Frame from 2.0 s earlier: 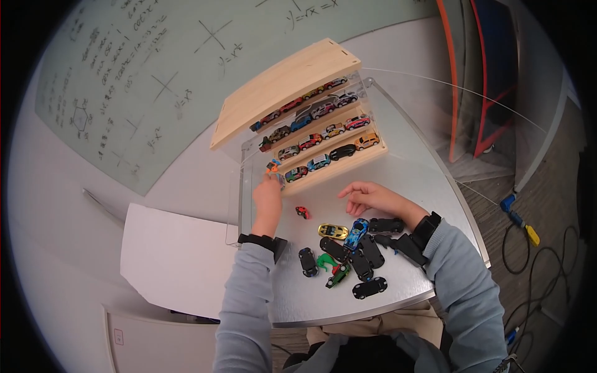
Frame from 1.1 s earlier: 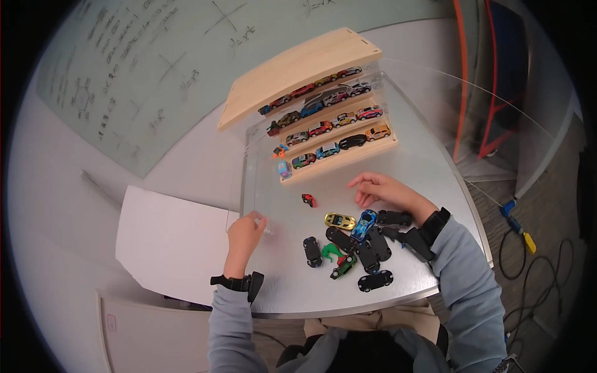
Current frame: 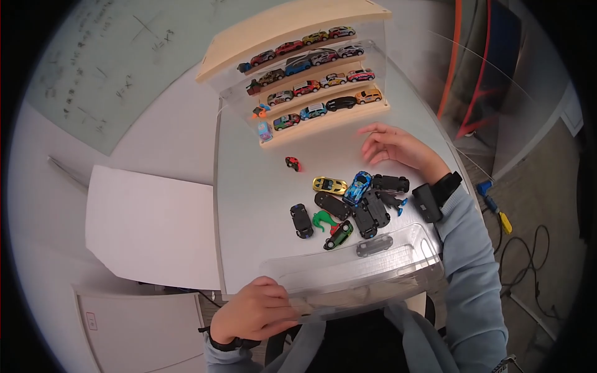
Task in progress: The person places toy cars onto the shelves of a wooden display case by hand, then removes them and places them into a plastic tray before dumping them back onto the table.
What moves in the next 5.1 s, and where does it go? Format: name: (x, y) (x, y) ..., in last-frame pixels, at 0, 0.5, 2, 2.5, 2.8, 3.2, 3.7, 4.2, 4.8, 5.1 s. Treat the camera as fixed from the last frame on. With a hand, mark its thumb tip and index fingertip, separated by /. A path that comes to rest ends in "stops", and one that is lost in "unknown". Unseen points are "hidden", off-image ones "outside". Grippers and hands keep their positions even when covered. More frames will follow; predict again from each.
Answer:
clear plastic tray: (354, 275) (362, 242) (357, 247) stops
dark blue toy race car: (301, 221) (301, 221) (314, 260) (313, 259) (312, 258) (303, 251) (311, 261) (311, 265) stops
red toy pickup truck: (390, 184) (390, 184) (389, 136) (363, 240) (337, 249) (331, 244) (334, 245) (341, 245) (346, 239) (348, 237)
left hand: (295, 324)/(295, 318) (311, 289)/(312, 282) (309, 268)/(316, 260) (299, 274)/(313, 265) (300, 275)/(309, 266) (297, 268)/(303, 260) (308, 269)/(308, 256) (303, 271)/(312, 255) (313, 270)/(341, 231) (314, 261)/(332, 229)
right hand: (375, 134)/(359, 134) (393, 170)/(380, 154) (400, 144)/(395, 132) (377, 251)/(378, 233) (355, 250)/(349, 239) (342, 255)/(345, 236) (349, 259)/(350, 236) (360, 262)/(368, 239) (360, 259)/(372, 236) (361, 258)/(374, 235)

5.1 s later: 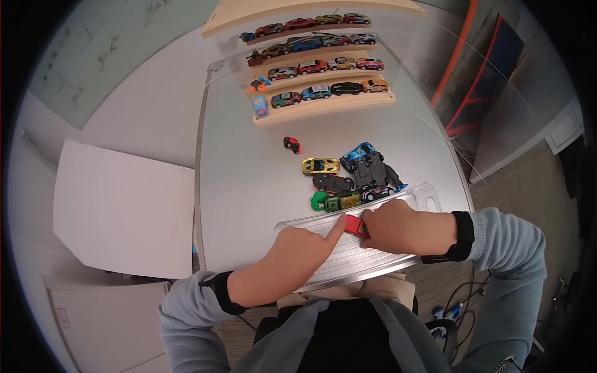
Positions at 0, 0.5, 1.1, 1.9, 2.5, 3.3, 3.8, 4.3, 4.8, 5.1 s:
dark blue toy race car: (326, 255) (328, 255) (328, 261) (322, 258) (314, 263) stops
red toy pickup truck: (356, 226) (358, 225) (358, 235) (312, 235) (304, 245) stops
gold toy sports car: (320, 166) (320, 166) (320, 166) (320, 166) (312, 165) (303, 239) (304, 231) (307, 235) (311, 233) (310, 231)
left hand: (315, 251)/(339, 217) (317, 257)/(317, 248) (328, 293)/(318, 262) (324, 291)/(326, 249) (321, 285)/(323, 247) (267, 248)/(260, 235) (297, 267)/(299, 246) (316, 265)/(301, 241) (307, 267)/(302, 230) (313, 269)/(300, 226)
right hand: (364, 249)/(375, 225) (366, 248)/(377, 229) (374, 238)/(367, 222) (339, 185)/(333, 178) (320, 173)/(319, 154) (327, 248)/(312, 228) (344, 244)/(330, 229) (338, 242)/(324, 226) (329, 245)/(333, 229) (337, 245)/(333, 228)

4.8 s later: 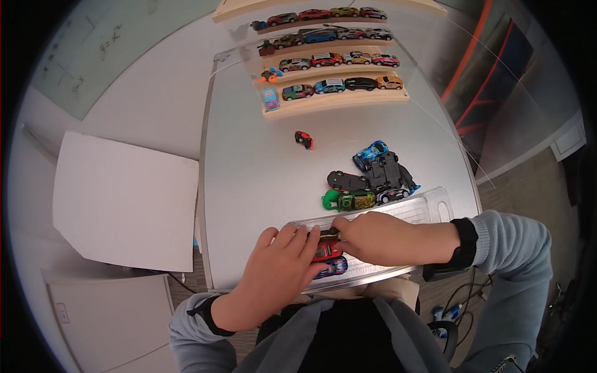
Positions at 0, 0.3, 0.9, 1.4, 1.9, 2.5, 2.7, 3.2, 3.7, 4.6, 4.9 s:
olive green toy car: (356, 201) (356, 201) (356, 201) (350, 201) (349, 194) (353, 175) (374, 205) (370, 255) (362, 262) stops
orange toy sports car: (347, 181) (347, 181) (347, 181) (347, 181) (347, 181) (347, 181) (347, 181) (347, 181) (347, 181) (367, 191) (386, 219)
left hand: (318, 270)/(315, 232) (325, 271)/(313, 227) (331, 280)/(311, 231) (329, 281)/(316, 237) (341, 303)/(338, 267) (343, 295)/(337, 264) (343, 295)/(339, 263) (343, 294)/(339, 264) (331, 263)/(332, 248) (362, 197)/(364, 180) (356, 175)/(355, 164)
right hand: (342, 247)/(345, 231) (350, 248)/(346, 230) (365, 240)/(336, 221) (368, 196)/(366, 186) (365, 203)/(364, 190) (361, 190)/(349, 168) (380, 218)/(377, 193) (381, 253)/(391, 244) (384, 266)/(384, 251) (389, 212)/(388, 174) (394, 229)/(399, 211)

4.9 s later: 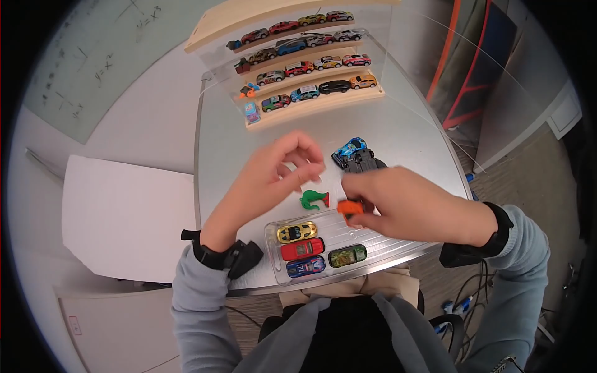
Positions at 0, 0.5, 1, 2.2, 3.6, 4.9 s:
orange toy sports car: (351, 210) (346, 233) (340, 240) stops
shiny light blue toy race car: (349, 151) (349, 151) (349, 151) (336, 170) (341, 219) (339, 220)
tiny red toy car: (280, 150) (279, 158) (279, 164) (280, 165) (279, 164) hidden
left hand: (316, 172)/(316, 161) (284, 165)/(286, 156) (292, 173)/(287, 164) stops
right hand: (358, 219)/(362, 201) (359, 232)/(371, 229) (344, 241)/(370, 234) (345, 183)/(332, 162) (368, 223)/(337, 207) (347, 191)/(323, 187)

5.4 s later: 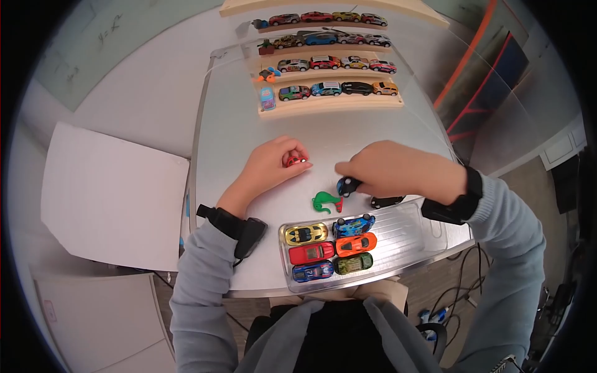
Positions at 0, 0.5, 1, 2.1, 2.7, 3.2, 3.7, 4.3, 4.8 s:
blue patterned toy car: (348, 186) (394, 250) (389, 252) stops
silver and white toy car: (386, 200) (386, 200) (386, 200) (367, 178) (384, 231) (384, 231) (385, 229) (386, 229) (389, 238)
right hand: (365, 195)/(350, 179) (399, 256)/(396, 238) (415, 238)/(411, 232) (380, 192)/(377, 177) (406, 233)/(401, 224) (415, 233)/(402, 221) (414, 232)/(402, 218) (406, 236)/(400, 222) (412, 242)/(402, 228)

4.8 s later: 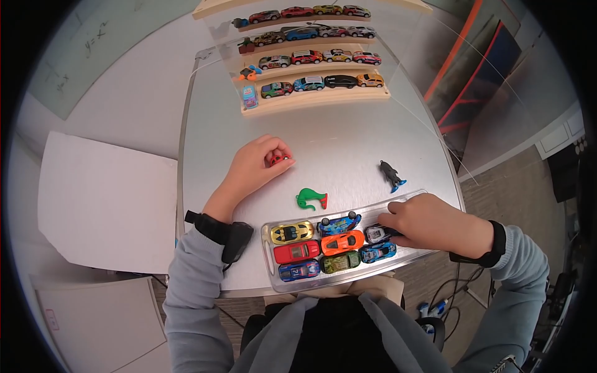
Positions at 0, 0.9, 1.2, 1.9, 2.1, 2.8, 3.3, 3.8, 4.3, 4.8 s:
clear plastic tray: (348, 241) (348, 241) (348, 241) (348, 241) (348, 241) (348, 241) (348, 241) (336, 234) (329, 159) (328, 138)
tiny red toy car: hidden (276, 159) (277, 159) (277, 159) (286, 165) (272, 181) (332, 159) (391, 140) stops
green toy figure with red base: (309, 197) (309, 197) (309, 197) (309, 197) (309, 197) (303, 186) (349, 156) (384, 134) stops
black toy figure with blue base: (391, 175) (391, 175) (391, 175) (391, 175) (391, 173) (406, 240) (405, 239) (405, 239) hidden hidden
right hand: (401, 236)/(390, 222) (394, 227)/(384, 218) (398, 231)/(391, 223) (403, 171)/(405, 162) (395, 180)/(396, 162) (422, 239)/(413, 229) (450, 214)/(449, 204) (455, 207)/(451, 193) (396, 129)/(396, 126) (402, 99)/(389, 102)

